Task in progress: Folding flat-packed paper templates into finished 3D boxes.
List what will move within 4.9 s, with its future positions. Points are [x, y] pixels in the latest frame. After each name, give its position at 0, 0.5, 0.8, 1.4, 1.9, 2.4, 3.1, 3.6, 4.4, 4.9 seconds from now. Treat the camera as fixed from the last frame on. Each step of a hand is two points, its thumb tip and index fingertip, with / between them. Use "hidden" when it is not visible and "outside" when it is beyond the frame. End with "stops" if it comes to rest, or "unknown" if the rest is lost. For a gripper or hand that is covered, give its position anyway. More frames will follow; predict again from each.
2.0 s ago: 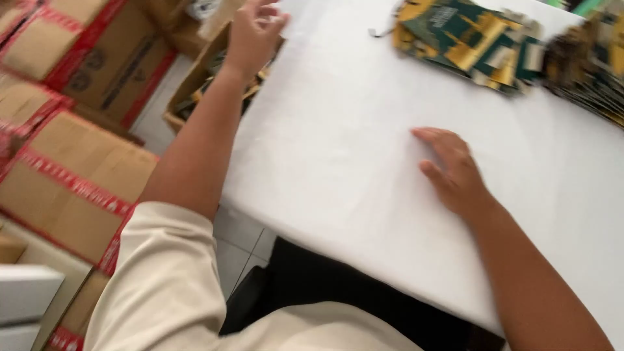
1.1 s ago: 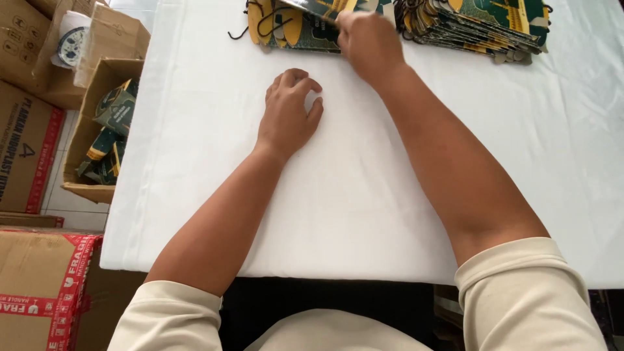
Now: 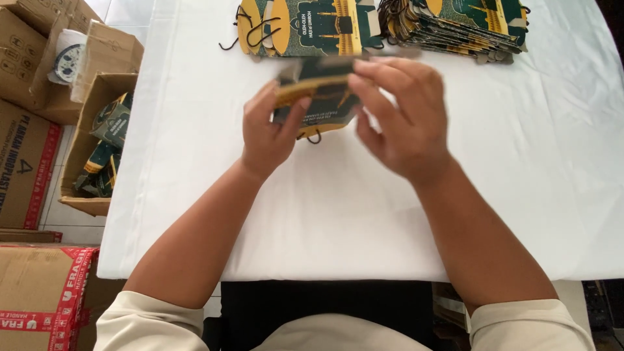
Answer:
green and yellow paper gift box with cord handle: [317, 96] [326, 97] [334, 96] [343, 92] [332, 98] [335, 99] [329, 99] [326, 95] [344, 96] [343, 96]
left hand: [305, 99]/[305, 90] [309, 101]/[277, 76] [364, 121]/[293, 68] [368, 136]/[308, 71] [314, 111]/[319, 87] [309, 112]/[318, 97] [289, 101]/[308, 91] [283, 88]/[299, 72] [334, 132]/[332, 107] [329, 127]/[329, 111]
right hand: [360, 97]/[355, 80] [361, 93]/[366, 104] [356, 104]/[366, 112] [354, 105]/[355, 87] [342, 109]/[338, 88] [347, 110]/[334, 92] [357, 94]/[353, 85] [367, 97]/[346, 88] [356, 116]/[366, 90] [351, 115]/[347, 95]

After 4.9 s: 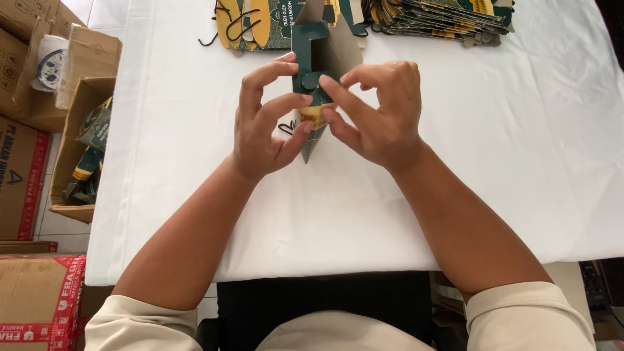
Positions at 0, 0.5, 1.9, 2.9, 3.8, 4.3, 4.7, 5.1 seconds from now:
green and yellow paper gift box with cord handle: [319, 83] [318, 80] [313, 63] [316, 67] [312, 72] [316, 72] [315, 75] [327, 88]
left hand: [307, 117]/[306, 100] [305, 118]/[306, 103] [284, 86]/[258, 44] [318, 116]/[327, 105] [307, 111]/[289, 92] [312, 116]/[308, 102] [293, 102]/[273, 83] [304, 108]/[298, 95]
right hand: [328, 102]/[323, 82] [318, 105]/[311, 99] [358, 66]/[366, 37] [320, 110]/[322, 98] [318, 112]/[298, 97] [324, 107]/[323, 104] [377, 67]/[366, 56] [317, 100]/[321, 97]

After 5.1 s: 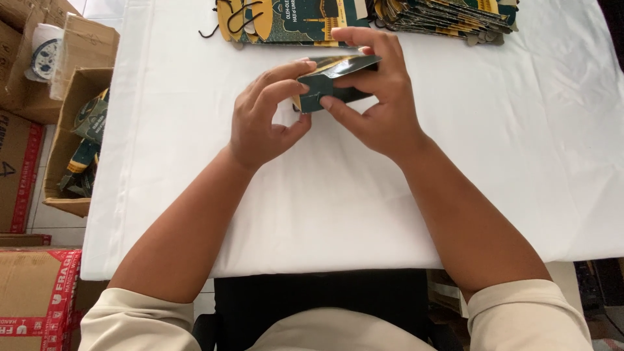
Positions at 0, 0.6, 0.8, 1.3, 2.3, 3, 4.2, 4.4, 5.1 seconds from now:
green and yellow paper gift box with cord handle: [331, 83] [331, 83] [331, 83] [331, 80] [317, 83] [307, 86] [315, 66] [314, 65] [311, 71]
left hand: [307, 103]/[301, 89] [316, 107]/[289, 109] [316, 109]/[291, 109] [315, 104]/[293, 106] [301, 96]/[309, 78] [318, 102]/[317, 99] [286, 83]/[277, 61] [287, 84]/[278, 60] [329, 118]/[306, 67]
right hand: [320, 95]/[324, 91] [330, 83]/[332, 85] [332, 87]/[335, 90] [333, 89]/[341, 99] [339, 87]/[331, 64] [325, 95]/[317, 68] [335, 82]/[348, 55] [335, 81]/[348, 56] [337, 86]/[329, 61]

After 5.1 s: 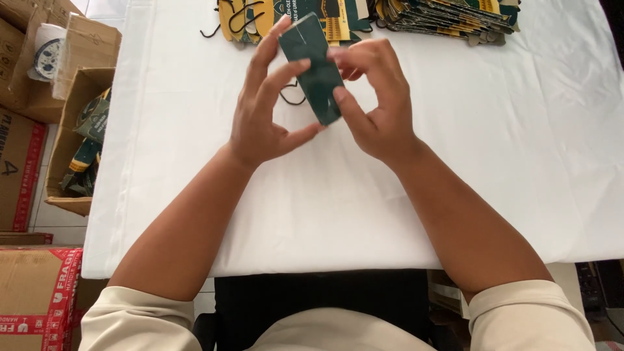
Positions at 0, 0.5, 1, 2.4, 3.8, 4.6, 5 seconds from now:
green and yellow paper gift box with cord handle: [312, 70] [338, 104] [324, 87] [329, 91] [318, 91] [320, 91] [317, 31]
left hand: [330, 117]/[307, 66] [336, 159]/[339, 114] [331, 125]/[314, 93] [333, 129]/[316, 101] [304, 119]/[292, 72] [307, 108]/[292, 74] [285, 78]/[247, 59]
right hand: [338, 85]/[330, 60] [364, 78]/[367, 70] [326, 94]/[332, 61] [342, 81]/[338, 71] [334, 113]/[340, 67] [336, 113]/[345, 69] [362, 60]/outside

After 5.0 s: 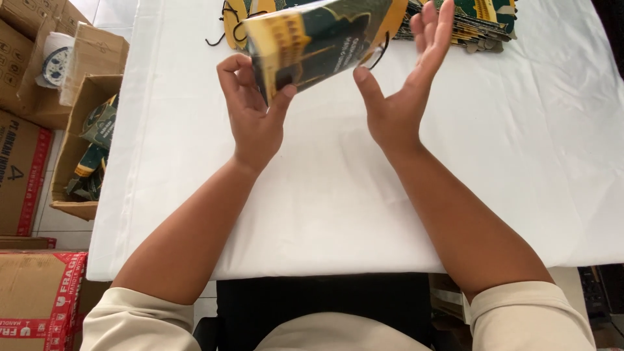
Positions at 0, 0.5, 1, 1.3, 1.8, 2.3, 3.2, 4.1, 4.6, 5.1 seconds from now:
green and yellow paper gift box with cord handle: [320, 41] [327, 52] [311, 87] [313, 89] [318, 89] [318, 88] [311, 91] [314, 98] stops
left hand: [289, 86]/[253, 68] [304, 90]/[242, 34] [330, 139]/[283, 50] [330, 130]/[281, 50] [333, 130]/[292, 51] [332, 129]/[293, 51] [327, 135]/[280, 48] [305, 104]/[302, 94] [308, 103]/[287, 92] [302, 104]/[262, 66]
right hand: [363, 69]/[446, 11] [345, 74]/[387, 22] [312, 142]/[336, 43] [346, 132]/[356, 40] [332, 107]/[328, 116] [422, 59]/[422, 62] [328, 115]/[329, 93] [329, 106]/[317, 91] [340, 98]/[344, 73] [338, 99]/[341, 74]

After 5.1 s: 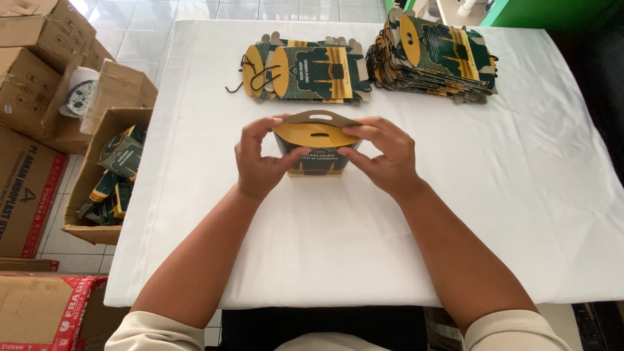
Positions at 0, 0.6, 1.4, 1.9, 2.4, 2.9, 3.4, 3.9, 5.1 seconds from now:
green and yellow paper gift box with cord handle: [317, 145] [318, 151] [322, 153] [317, 150] [324, 152] [326, 155] [257, 126] [24, 176] hidden
left hand: [310, 150]/[277, 120] [312, 149]/[296, 137] [321, 142]/[330, 117] [302, 144]/[300, 138] [290, 136]/[286, 143] [293, 141]/[287, 145] [251, 138]/[215, 106] [2, 180]/outside [308, 144]/[307, 130]
right hand: [341, 147]/[344, 128] [343, 143]/[350, 134] [330, 143]/[324, 119] [342, 140]/[340, 127] [358, 142]/[358, 139] [362, 140]/[363, 134] [352, 154]/[346, 112] [310, 167]/[299, 133] [329, 101]/[327, 107]

